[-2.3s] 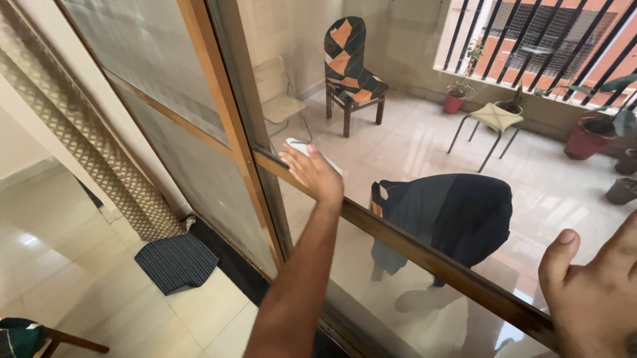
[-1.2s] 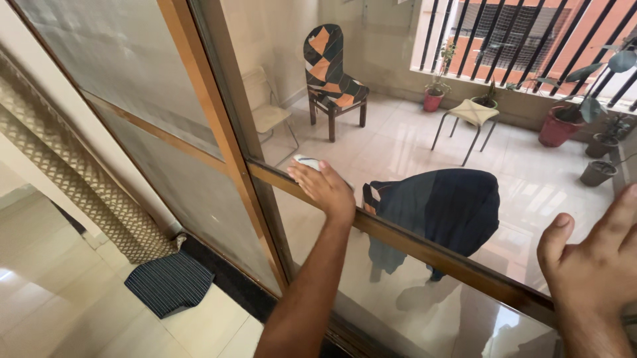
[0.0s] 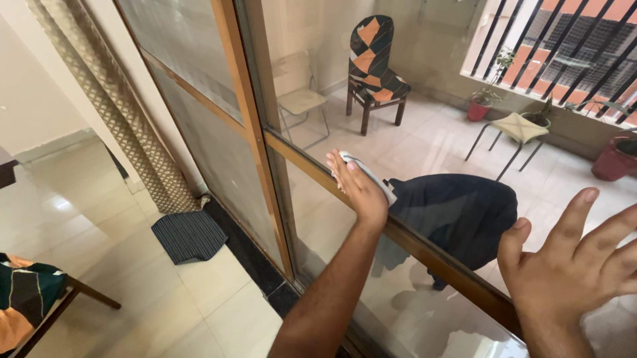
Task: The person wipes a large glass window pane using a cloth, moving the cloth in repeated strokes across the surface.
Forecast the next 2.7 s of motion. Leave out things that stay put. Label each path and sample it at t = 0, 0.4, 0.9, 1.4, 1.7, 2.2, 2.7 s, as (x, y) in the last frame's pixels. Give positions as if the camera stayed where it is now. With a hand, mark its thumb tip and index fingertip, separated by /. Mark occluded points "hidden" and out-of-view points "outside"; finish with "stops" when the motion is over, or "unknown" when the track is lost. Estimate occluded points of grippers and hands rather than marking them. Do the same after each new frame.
pale green-white cleaning cloth: (366, 177) (351, 158) (299, 127) (284, 121) (283, 119) (292, 126) (321, 140)
left hand: (351, 165)/(334, 151) (344, 149)/(324, 138) (301, 122)/(283, 117) (279, 110)/(264, 107) (277, 108)/(264, 104) (291, 117)/(276, 113) (324, 135)/(305, 128)
right hand: (522, 228)/(589, 197) (516, 224)/(567, 198) unknown

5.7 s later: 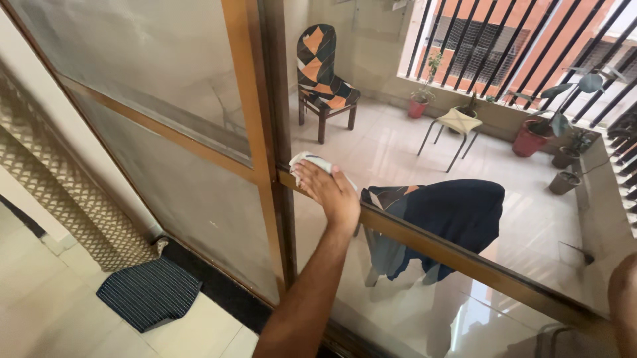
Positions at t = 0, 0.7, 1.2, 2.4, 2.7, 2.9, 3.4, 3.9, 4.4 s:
pale green-white cleaning cloth: (320, 170) (331, 138) (348, 78) outside outside outside outside outside outside
left hand: (336, 169)/(303, 161) (357, 150)/(347, 119) (372, 111)/(384, 76) (545, 17)/outside outside outside outside outside outside
right hand: (602, 254)/outside (560, 191)/(574, 184) (553, 195)/(584, 157) (597, 164)/(633, 141) outside outside outside outside outside

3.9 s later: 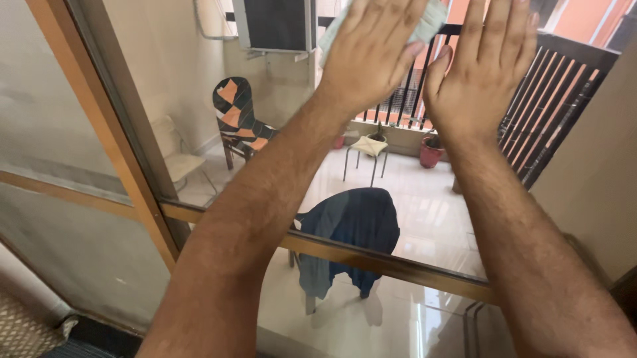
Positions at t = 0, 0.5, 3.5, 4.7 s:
pale green-white cleaning cloth: (383, 22) (274, 8) hidden (96, 55)
left hand: (421, 44)/outside (307, 8)/outside unknown
right hand: (444, 54)/outside (450, 57)/outside (444, 69)/(448, 41) (459, 72)/(461, 84)

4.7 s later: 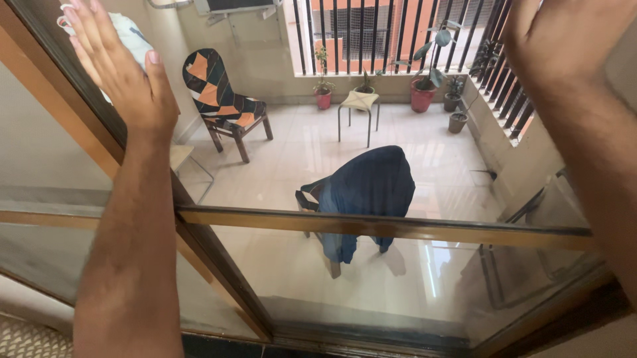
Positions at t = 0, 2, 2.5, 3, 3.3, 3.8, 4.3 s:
pale green-white cleaning cloth: (119, 52) (213, 138) (300, 19) outside outside outside (470, 4)
left hand: (151, 52)/(93, 5) (228, 122)/(182, 123) outside outside (549, 26)/outside (489, 30)/outside (438, 102)/(457, 61)
right hand: (552, 1)/(548, 15) (551, 1)/outside unknown

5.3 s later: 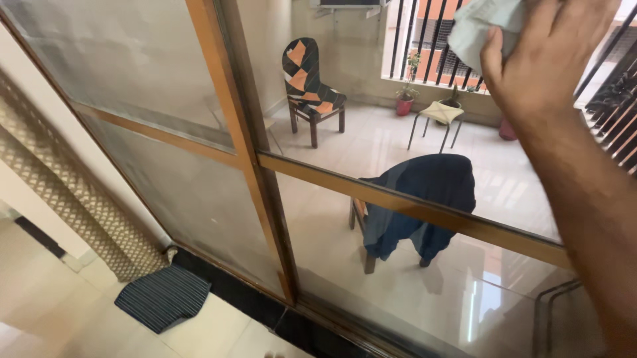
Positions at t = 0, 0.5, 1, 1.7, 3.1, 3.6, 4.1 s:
pale green-white cleaning cloth: (490, 32) (474, 25) (460, 19) hidden outside outside outside
left hand: (297, 339)/(288, 321) (249, 334)/(244, 321) (235, 318)/(232, 307) (265, 200)/(257, 178) unknown

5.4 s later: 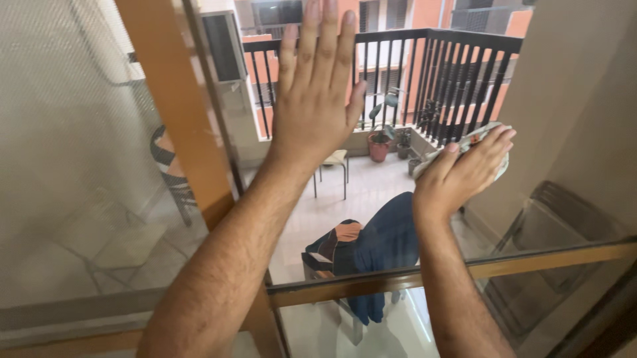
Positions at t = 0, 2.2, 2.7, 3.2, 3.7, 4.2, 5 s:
pale green-white cleaning cloth: (466, 154) (333, 286) (384, 277) (407, 248) (423, 167) (432, 135) (522, 176)
right hand: (455, 142)/(504, 128) (321, 310)/(304, 294) (372, 298)/(359, 279) (401, 259)/(390, 234) (418, 177)/(417, 138) (432, 146)/(437, 97) (522, 181)/(561, 156)

